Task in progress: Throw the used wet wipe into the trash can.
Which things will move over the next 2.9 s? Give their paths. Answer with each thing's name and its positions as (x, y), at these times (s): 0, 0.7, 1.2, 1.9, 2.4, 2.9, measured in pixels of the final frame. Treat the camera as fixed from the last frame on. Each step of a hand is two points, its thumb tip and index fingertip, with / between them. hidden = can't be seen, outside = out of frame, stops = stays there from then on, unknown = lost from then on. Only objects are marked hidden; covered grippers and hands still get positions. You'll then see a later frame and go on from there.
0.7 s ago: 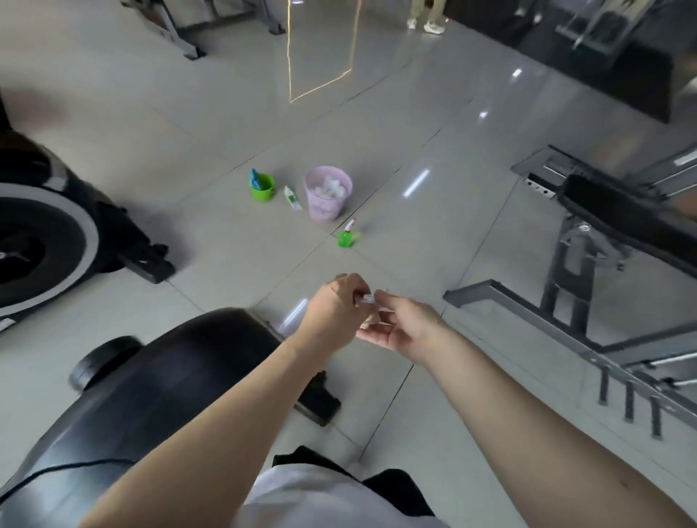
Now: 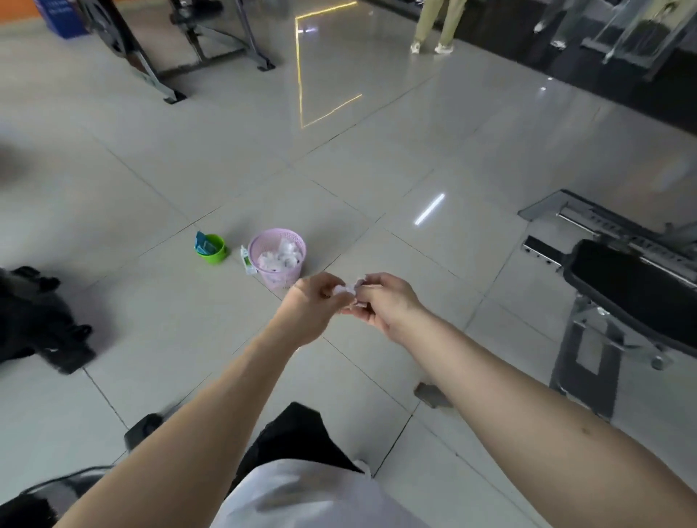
crumpled white wet wipe: (347, 292) (279, 147) (243, 153) (282, 149) (278, 196) (276, 240)
left hand: (349, 295)/(344, 298) (278, 152)/(280, 154) (245, 155)/(244, 154) (285, 150)/(286, 153) (281, 199)/(281, 196) (282, 240)/(279, 246)
right hand: (351, 297)/(354, 287) (280, 151)/(281, 153) (246, 158)/(242, 158) (283, 145)/(279, 147) (280, 193)/(278, 193) (273, 236)/(273, 239)

